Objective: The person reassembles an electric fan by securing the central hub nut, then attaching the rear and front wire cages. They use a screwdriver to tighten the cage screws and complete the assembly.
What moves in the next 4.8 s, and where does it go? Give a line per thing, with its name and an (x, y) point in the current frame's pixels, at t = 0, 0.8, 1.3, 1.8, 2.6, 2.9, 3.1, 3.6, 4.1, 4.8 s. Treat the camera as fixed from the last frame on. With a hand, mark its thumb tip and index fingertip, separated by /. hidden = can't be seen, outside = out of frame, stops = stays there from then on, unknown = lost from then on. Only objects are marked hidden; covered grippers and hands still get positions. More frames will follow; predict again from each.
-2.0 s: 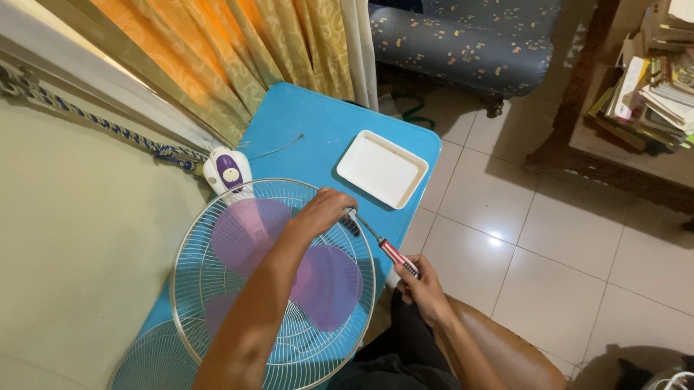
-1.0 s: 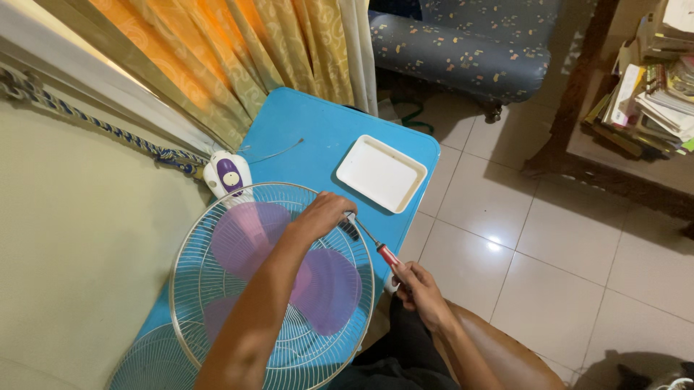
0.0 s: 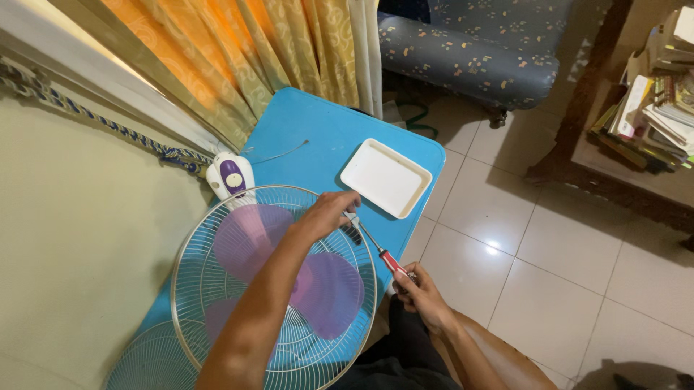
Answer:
red-handled screwdriver: (386, 257) (384, 257) (384, 256) (387, 255) (391, 233) (377, 216) (366, 209) (353, 200) (348, 198) (321, 214)
left hand: (351, 220)/(357, 206) (351, 225)/(352, 216) (351, 224)/(352, 217) (352, 224)/(352, 216) (336, 222)/(339, 193) (320, 217)/(313, 197) (316, 226)/(310, 212) (315, 247)/(306, 233) (317, 248)/(309, 237) (292, 291)/(277, 282)
right hand: (398, 273)/(399, 278) (406, 271)/(394, 282) (403, 269)/(394, 279) (406, 267)/(396, 278) (399, 249)/(394, 255) (386, 233)/(388, 232) (377, 225)/(379, 214) (361, 210)/(370, 206) (356, 210)/(355, 197) (342, 185)/(334, 170)

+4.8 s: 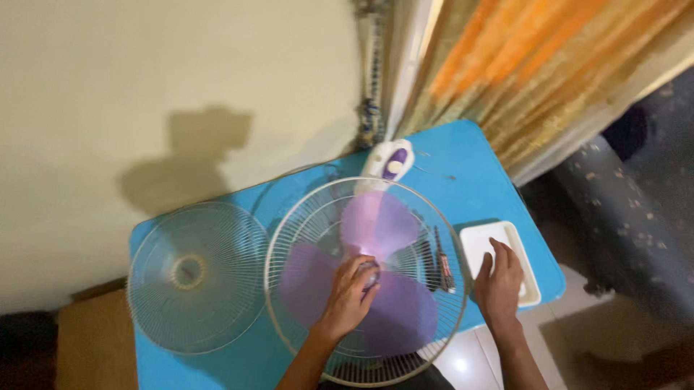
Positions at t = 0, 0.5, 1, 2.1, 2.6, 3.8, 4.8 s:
front wire fan cage with logo: (195, 275) (195, 275) (195, 275) (195, 275) (198, 259) (199, 277) (164, 270)
left hand: (378, 288)/(377, 271) (274, 303)/(265, 288) (194, 321)/(183, 308) (172, 302)/(154, 297) (182, 295)/(157, 302) (140, 322)/(164, 319) (91, 326)/(121, 307)
right hand: (485, 255)/(492, 239) (334, 255)/(333, 231) (259, 255)/(255, 230) (231, 257)/(231, 225) (237, 250)/(258, 211) (243, 226)/(277, 220) (228, 226)/(266, 194)

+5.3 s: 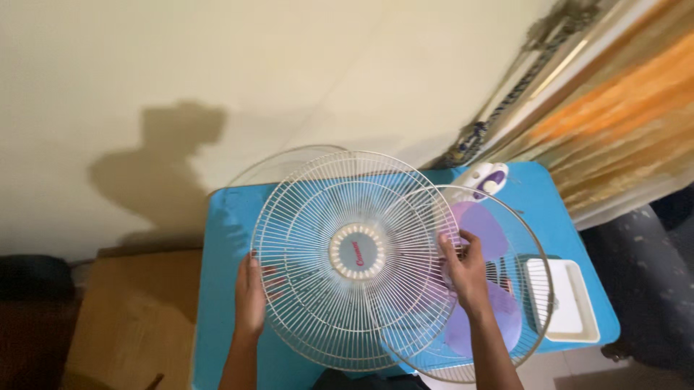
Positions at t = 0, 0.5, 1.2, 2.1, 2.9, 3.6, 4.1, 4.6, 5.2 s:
front wire fan cage with logo: (357, 256) (430, 273) (452, 282) (452, 280) (451, 276) (456, 276) (454, 273) (451, 274) (442, 276)
left hand: (251, 261)/(259, 250) (336, 257)/(329, 249) (371, 261)/(342, 253) (376, 260)/(350, 246) (373, 259)/(351, 241) (374, 261)/(352, 243) (372, 261)/(348, 245) (373, 262)/(347, 246) (375, 267)/(348, 248)
right hand: (443, 236)/(460, 231) (539, 270)/(516, 274) (548, 277)/(527, 285) (549, 278)/(524, 287) (549, 279)/(528, 284) (555, 276)/(533, 278) (550, 280)/(532, 277) (549, 278)/(531, 275) (548, 281)/(539, 278)

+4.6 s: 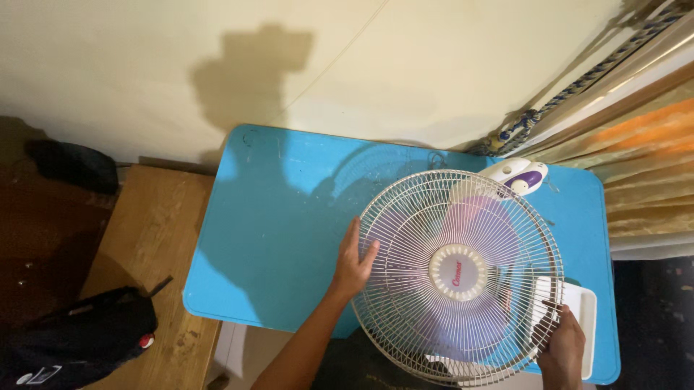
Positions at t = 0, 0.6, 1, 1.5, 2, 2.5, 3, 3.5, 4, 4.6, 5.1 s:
front wire fan cage with logo: (458, 274) (447, 274) (440, 268) (439, 262) (442, 262) (440, 269) (438, 275) (431, 273) (433, 279) (433, 278) (436, 273)
left hand: (376, 241)/(355, 218) (377, 248)/(355, 221) (372, 242)/(350, 218) (372, 237)/(354, 210) (375, 235)/(359, 208) (381, 225)/(359, 202) (409, 189)/(394, 174) (443, 167)/(432, 171) (469, 185)/(464, 186) (473, 189)/(469, 192) (480, 209)/(483, 196)
right hand: (568, 307)/(548, 299) (565, 311)/(555, 305) (559, 305)/(554, 300) (558, 303)/(550, 297) (551, 305)/(545, 294) (554, 293)/(543, 283) (548, 260)/(529, 258) (524, 213)/(507, 216) (504, 201)/(491, 203) (499, 200)/(491, 205) (503, 204)/(493, 203)

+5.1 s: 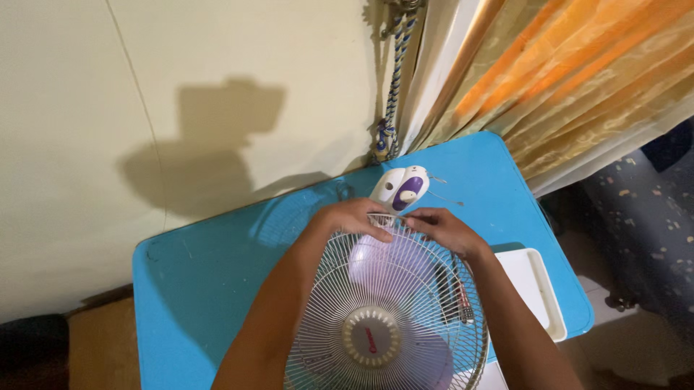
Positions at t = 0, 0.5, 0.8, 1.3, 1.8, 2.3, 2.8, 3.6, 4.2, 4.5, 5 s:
left hand: (387, 242)/(392, 219) (396, 252)/(397, 214) (403, 254)/(406, 208) (427, 285)/(445, 227) (443, 318)/(479, 270) (440, 320)/(474, 280) (475, 344)/(471, 307) (469, 349)/(473, 309) (469, 348)/(468, 313) (466, 344)/(467, 313) (468, 339)/(471, 316)
right hand: (408, 225)/(403, 223) (421, 247)/(415, 222) (434, 256)/(428, 227) (467, 313)/(463, 278) (484, 314)/(476, 280) (483, 341)/(456, 324) (485, 341)/(470, 322) (488, 330)/(472, 330) (485, 334)/(469, 332) (477, 354)/(464, 346) (467, 376)/(459, 349)

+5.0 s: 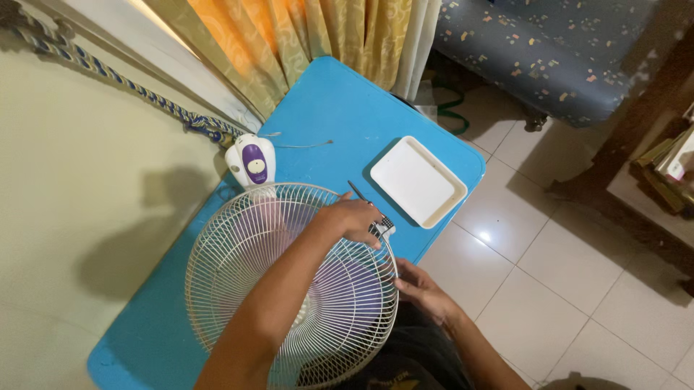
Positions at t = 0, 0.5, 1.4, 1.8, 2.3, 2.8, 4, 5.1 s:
front wire fan cage with logo: (291, 292) (291, 286) (287, 282) (284, 281) (286, 284) (288, 280) (289, 271) (293, 254)
left hand: (376, 251)/(378, 229) (389, 279)/(393, 227) (384, 283)/(389, 244) (393, 308)/(387, 259) (395, 314)/(393, 278) (387, 328)/(398, 287) (400, 320)/(396, 277) (323, 368)/(319, 361)
right hand: (394, 280)/(388, 260) (385, 294)/(377, 272) (388, 318)/(387, 301) (391, 309)/(386, 302) (389, 311)/(383, 303) (392, 312)/(384, 303) (375, 342)/(375, 338) (372, 333)/(369, 326)

